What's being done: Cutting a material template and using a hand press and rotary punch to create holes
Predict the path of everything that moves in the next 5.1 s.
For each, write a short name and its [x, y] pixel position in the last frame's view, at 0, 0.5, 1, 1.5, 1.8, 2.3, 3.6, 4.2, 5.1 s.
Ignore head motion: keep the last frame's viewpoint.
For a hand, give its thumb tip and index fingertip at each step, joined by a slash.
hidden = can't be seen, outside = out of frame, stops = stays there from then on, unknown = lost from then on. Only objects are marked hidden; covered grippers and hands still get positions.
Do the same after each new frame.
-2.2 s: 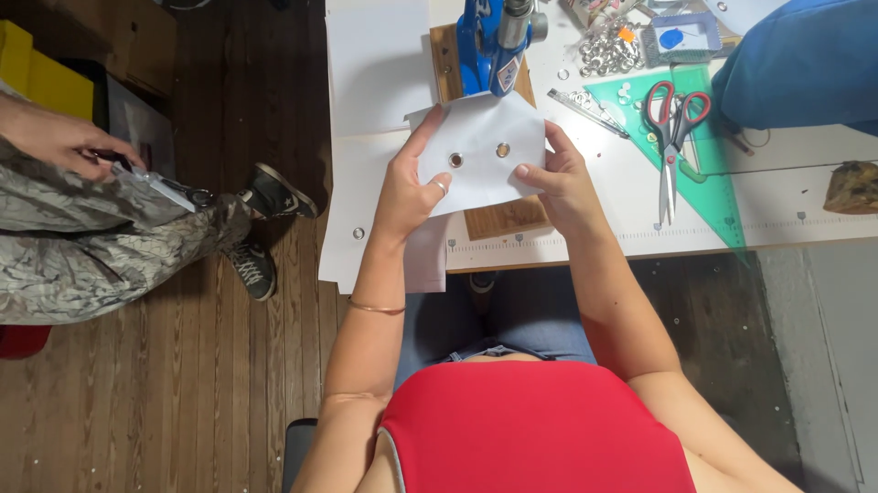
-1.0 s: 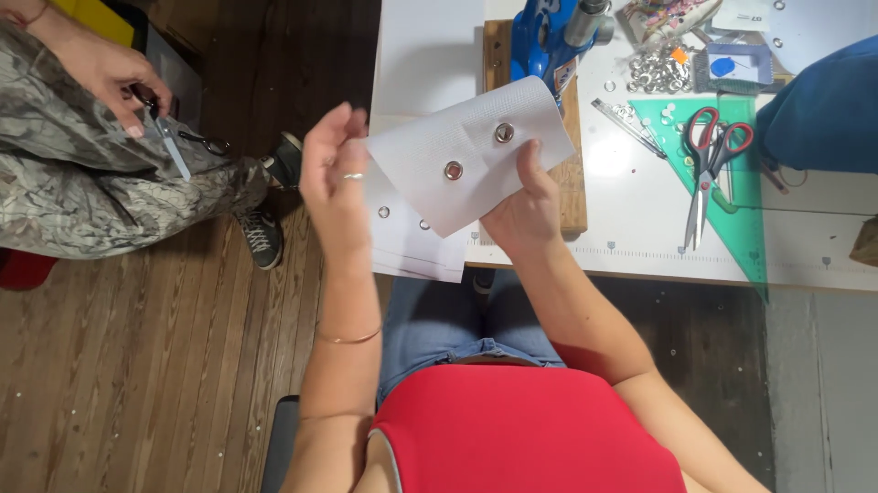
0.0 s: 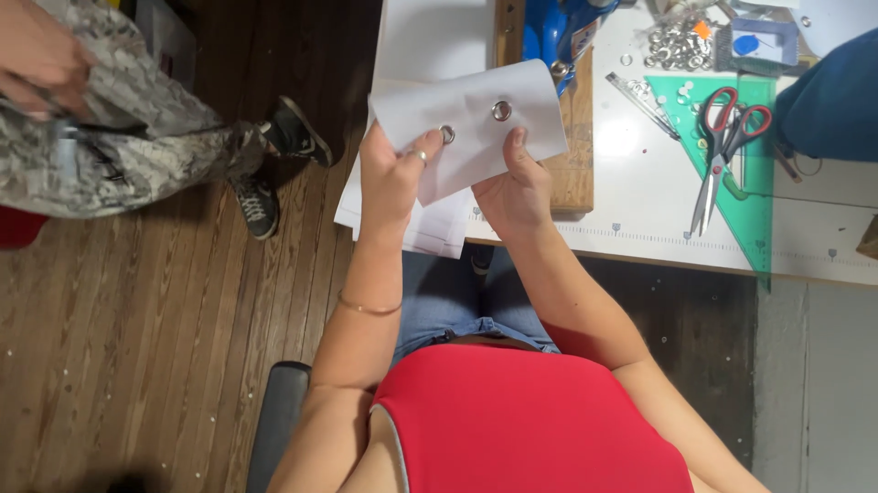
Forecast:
white sheet with two metal eyelets: [469, 123] [437, 92] [420, 158] [444, 143] stops
clear ballpoint pen: [643, 107] [643, 107] [643, 107] [643, 107] [643, 107] [643, 107] [686, 87] [681, 135] [681, 135]
left hand: [447, 133]/[434, 118] [411, 133]/[393, 62] [372, 176]/[349, 150] [360, 211]/[343, 187] [466, 117]/[458, 100] [486, 101]/[482, 92] [642, 40]/[684, 20] [658, 54]/[656, 43] [631, 74]/[653, 66]
right hand: [528, 124]/[490, 108] [482, 117]/[522, 32] [517, 133]/[508, 123] [515, 158]/[510, 144] [504, 206]/[514, 160] [514, 200]/[524, 163] [604, 205]/[587, 190] [602, 202]/[591, 191] [601, 205]/[591, 197]

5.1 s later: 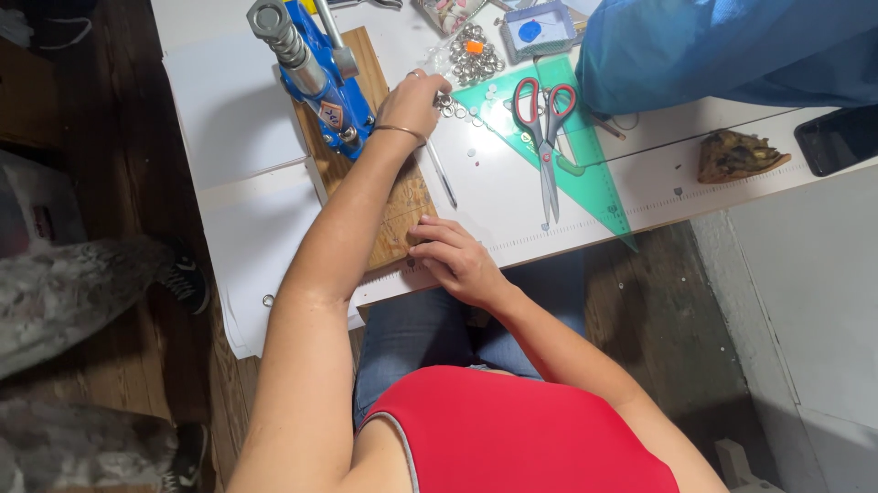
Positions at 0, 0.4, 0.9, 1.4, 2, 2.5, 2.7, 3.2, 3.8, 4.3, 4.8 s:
left hand: [428, 106]/[446, 91] [438, 109]/[442, 102] [444, 99]/[448, 100] [461, 145]/[474, 142] [438, 119]/[452, 105] [438, 151]/[449, 153] [443, 146]/[457, 142] [459, 144]/[466, 148] [451, 125]/[476, 113] [446, 164]/[455, 166] [471, 166]/[482, 155]

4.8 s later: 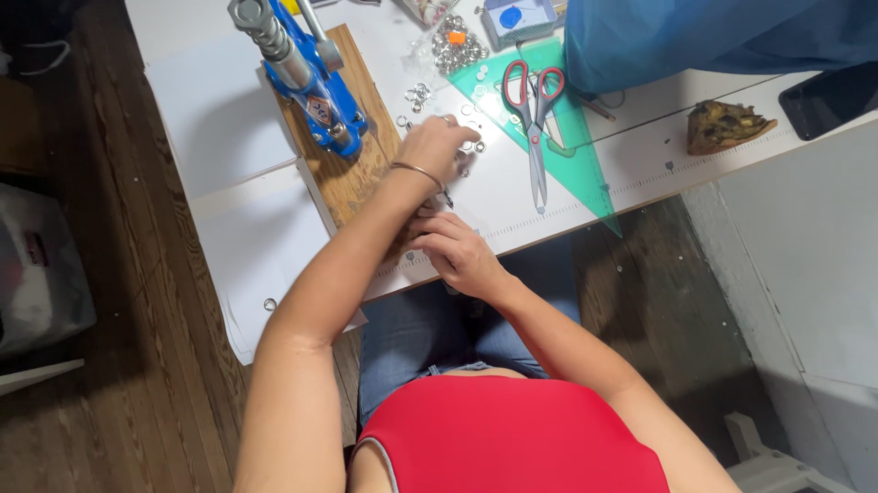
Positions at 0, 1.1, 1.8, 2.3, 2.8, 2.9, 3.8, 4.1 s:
left hand: [465, 153]/[475, 141] [477, 142]/[478, 147] [418, 88]/[429, 84] [398, 116]/[428, 98] [410, 115]/[446, 86] [424, 109]/[455, 80] [207, 196]/[207, 179] [226, 182]/[225, 171]
right hand: [421, 240]/[411, 244] [421, 244]/[412, 245] [426, 243]/[411, 243] [428, 239]/[410, 244] [427, 241]/[408, 245] [427, 241]/[409, 245] [411, 244]/[396, 242] [397, 246]/[386, 243]

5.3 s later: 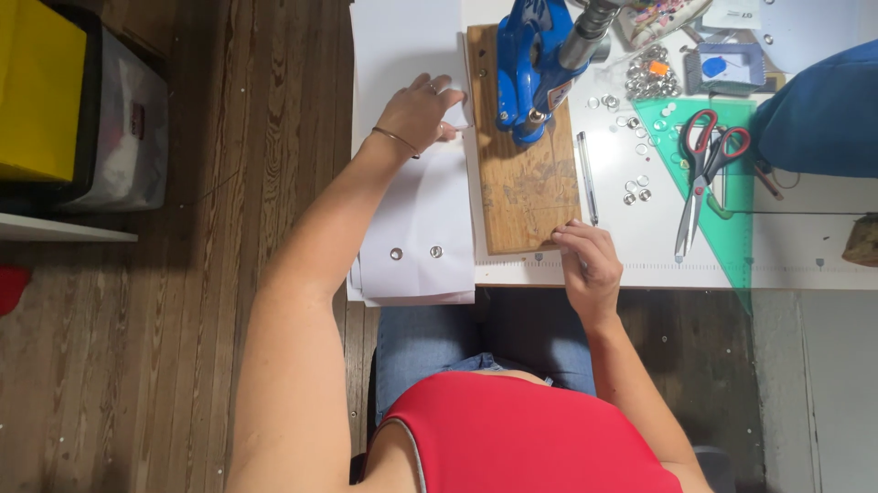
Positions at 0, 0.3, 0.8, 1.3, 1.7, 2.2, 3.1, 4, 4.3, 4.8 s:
plain white sheet: [410, 62] [408, 59] [422, 60] [487, 200] [498, 221] [500, 214] [509, 206] [506, 219] [505, 219] [503, 212]
left hand: [452, 133]/[453, 104] [444, 131]/[436, 124] [421, 71]/[413, 73] [439, 152]/[430, 149] [435, 260]/[452, 246] [487, 270]/[516, 233] [503, 185]/[529, 175] [508, 248]/[531, 217] [504, 243]/[534, 227] [508, 238]/[538, 210]
right hand: [566, 241]/[556, 237] [567, 239]/[556, 236] [570, 236]/[562, 230] [556, 200]/[551, 175] [555, 247]/[553, 247] [558, 241]/[553, 244] [508, 268]/[513, 231] [579, 209]/[570, 189] [572, 212]/[555, 198] [577, 207]/[562, 191]

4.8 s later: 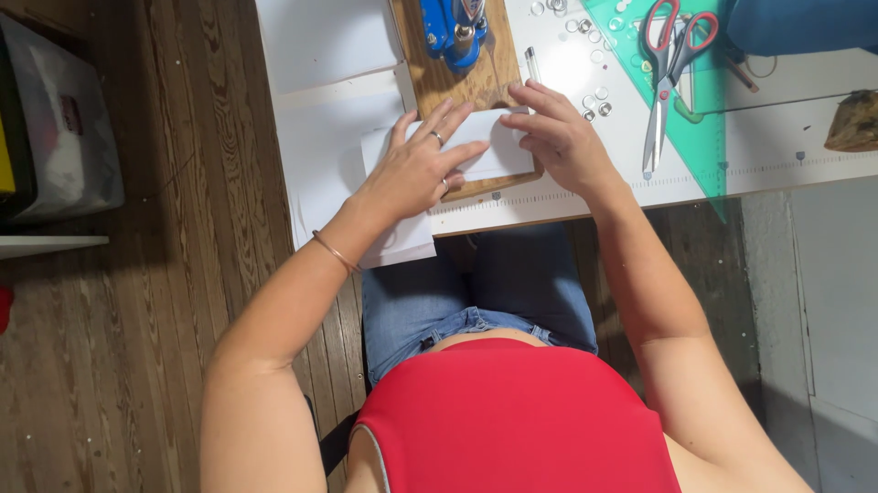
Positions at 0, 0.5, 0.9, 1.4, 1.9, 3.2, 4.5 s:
plain white sheet: [449, 153] [450, 144] [450, 142] [452, 142] [448, 144] [454, 133] [448, 135]
left hand: [457, 182]/[484, 146] [459, 160]/[486, 140] [457, 169]/[481, 148] [431, 162]/[457, 123] [415, 148]/[419, 113] [425, 116]/[466, 98] [448, 131]/[467, 133]
right hand: [525, 136]/[504, 120] [528, 134]/[503, 111] [527, 141]/[508, 123] [512, 164]/[502, 141] [514, 170]/[488, 162] [459, 206]/[447, 166] [491, 136]/[481, 126]

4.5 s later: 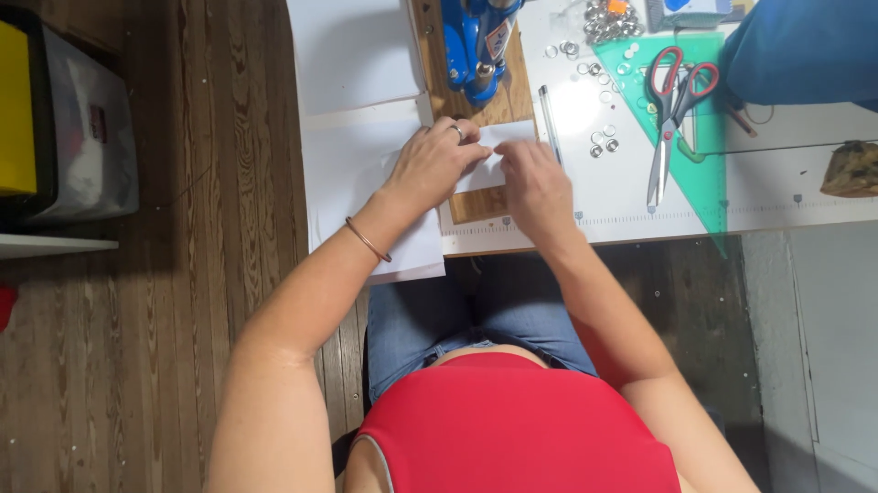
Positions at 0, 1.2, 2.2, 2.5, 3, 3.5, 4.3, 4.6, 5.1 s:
plain white sheet: [464, 162] [456, 163] [462, 163] [466, 161] [469, 158] [477, 155] [497, 244] [490, 214] [485, 200]
left hand: [464, 158]/[481, 160] [442, 128]/[438, 125] [425, 170]/[411, 164] [423, 171]/[406, 165] [416, 161]/[413, 111] [471, 140]/[468, 135] [486, 225]/[491, 216] [489, 192]/[482, 182] [489, 185]/[483, 177]
right hand: [504, 165]/[496, 154] [453, 175]/[459, 130] [456, 173]/[457, 131] [480, 170]/[489, 128] [527, 147]/[528, 126] [520, 142]/[530, 130] [549, 215]/[559, 206] [538, 182]/[556, 178] [553, 203]/[556, 189]

